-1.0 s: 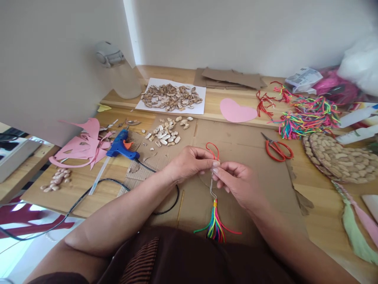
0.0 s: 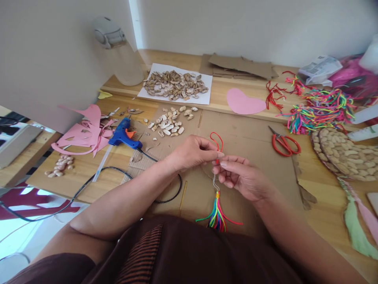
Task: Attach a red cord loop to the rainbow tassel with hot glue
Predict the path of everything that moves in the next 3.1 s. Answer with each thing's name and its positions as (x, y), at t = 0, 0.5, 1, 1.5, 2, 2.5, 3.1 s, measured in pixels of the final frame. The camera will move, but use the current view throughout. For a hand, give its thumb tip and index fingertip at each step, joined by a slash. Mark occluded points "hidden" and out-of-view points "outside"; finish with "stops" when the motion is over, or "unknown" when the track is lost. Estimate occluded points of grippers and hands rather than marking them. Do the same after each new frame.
left hand: (226, 155)/(218, 159) (228, 158)/(226, 158) (227, 151)/(222, 158) (227, 148)/(223, 159) (228, 156)/(222, 157) (227, 154)/(220, 158) (227, 154)/(218, 158)
right hand: (219, 162)/(214, 164) (216, 162)/(218, 168) (218, 162)/(221, 170) (221, 158)/(224, 165) (219, 156)/(222, 164) (216, 159)/(218, 166) (220, 161)/(217, 164)

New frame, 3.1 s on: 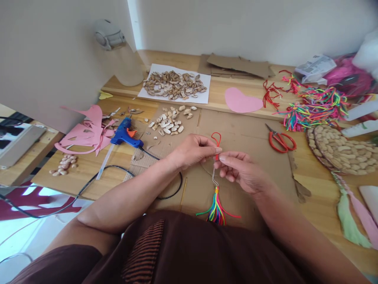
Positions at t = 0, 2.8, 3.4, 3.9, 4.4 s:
red cord loop: (217, 144) (241, 181) (217, 126) (213, 123) (213, 124)
blue hot glue gun: hidden hidden (289, 146) (275, 137) (275, 141)
left hand: (226, 150)/(217, 155) (227, 179)/(227, 182) (217, 132)/(212, 137) (213, 131)/(210, 135) (211, 132)/(209, 135)

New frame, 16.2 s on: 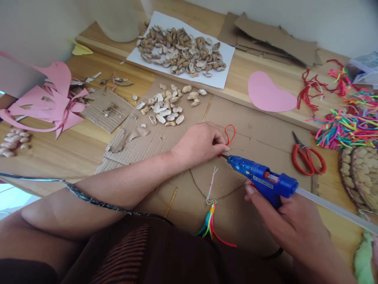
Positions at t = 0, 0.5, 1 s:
left hand: (228, 148)/(222, 152) (227, 148)/(222, 152) (221, 140)/(223, 147)

